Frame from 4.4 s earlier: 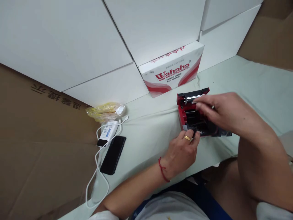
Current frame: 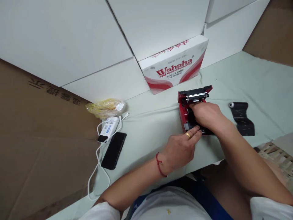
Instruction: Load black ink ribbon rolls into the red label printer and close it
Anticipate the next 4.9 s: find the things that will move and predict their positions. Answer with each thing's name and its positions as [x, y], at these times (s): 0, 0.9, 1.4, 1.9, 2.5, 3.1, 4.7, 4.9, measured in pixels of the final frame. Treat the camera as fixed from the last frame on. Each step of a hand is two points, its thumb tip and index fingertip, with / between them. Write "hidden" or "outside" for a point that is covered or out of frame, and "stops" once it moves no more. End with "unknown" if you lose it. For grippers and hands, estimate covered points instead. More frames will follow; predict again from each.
red and black label printer with hinged lid: [194, 112] [196, 116] [198, 117] [196, 116] [194, 114] stops
left hand: [191, 142]/[201, 131] [198, 153]/[200, 152] [188, 125]/[177, 120] [190, 127]/[180, 119] [152, 124]/[153, 124] [153, 127]/[156, 128] [186, 148]/[206, 138] [186, 144]/[201, 134]

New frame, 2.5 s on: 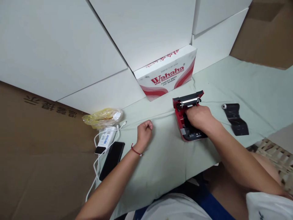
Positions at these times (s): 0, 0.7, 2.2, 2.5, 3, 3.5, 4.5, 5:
left hand: [150, 131]/[151, 131] [151, 134]/[154, 135] [184, 153]/[202, 142] [185, 149]/[198, 138] [187, 150]/[198, 138] [181, 146]/[191, 134] [182, 131]/[175, 124] [148, 121]/[151, 124]

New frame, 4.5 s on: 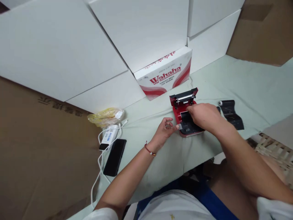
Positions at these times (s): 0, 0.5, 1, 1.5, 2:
black ink ribbon roll: [227, 103] [227, 103] [227, 103] [229, 106] [197, 116]
black ink ribbon roll: [187, 114] [188, 116] [212, 114] [214, 111] [214, 111]
left hand: [178, 126]/[172, 120] [148, 119]/[151, 122] [148, 119]/[150, 121] [149, 119]/[151, 122] [169, 132]/[177, 127]
right hand: [192, 115]/[189, 117] [191, 115]/[186, 116] [212, 113]/[203, 110] [231, 110]/[225, 106] [201, 118]/[190, 113]

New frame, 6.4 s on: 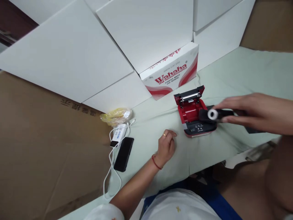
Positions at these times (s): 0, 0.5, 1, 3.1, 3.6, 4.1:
black ink ribbon roll: [221, 114] [206, 114] [194, 113] [194, 114] [211, 111] [227, 109]
left hand: [171, 140]/[178, 138] [176, 148]/[185, 141] [192, 144]/[202, 133] [188, 127]/[180, 121] [165, 115]/[164, 109] [165, 116]/[164, 110]

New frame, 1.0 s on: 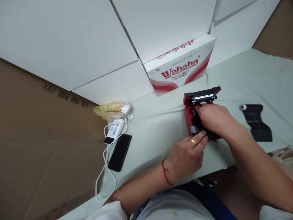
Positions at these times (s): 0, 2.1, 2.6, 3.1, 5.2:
black ink ribbon roll: [251, 108] [251, 108] [251, 108] [251, 108] [205, 116]
black ink ribbon roll: [201, 116] [205, 117] [222, 115] [237, 114] [236, 117]
left hand: [200, 150]/[212, 138] [198, 131]/[187, 122] [168, 113]/[167, 107] [168, 114]/[167, 107] [206, 155]/[218, 143]

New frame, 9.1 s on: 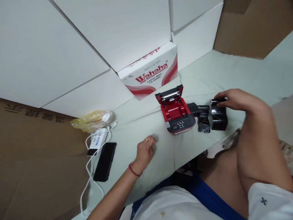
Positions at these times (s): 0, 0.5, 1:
black ink ribbon roll: [219, 101] [218, 121] [218, 121]
black ink ribbon roll: [203, 109] [205, 110] [185, 116]
left hand: [147, 148]/[155, 147] [149, 147]/[156, 145] [156, 146]/[166, 142]
right hand: [218, 103]/[214, 100] [205, 111]/[200, 107] [186, 118]/[181, 116]

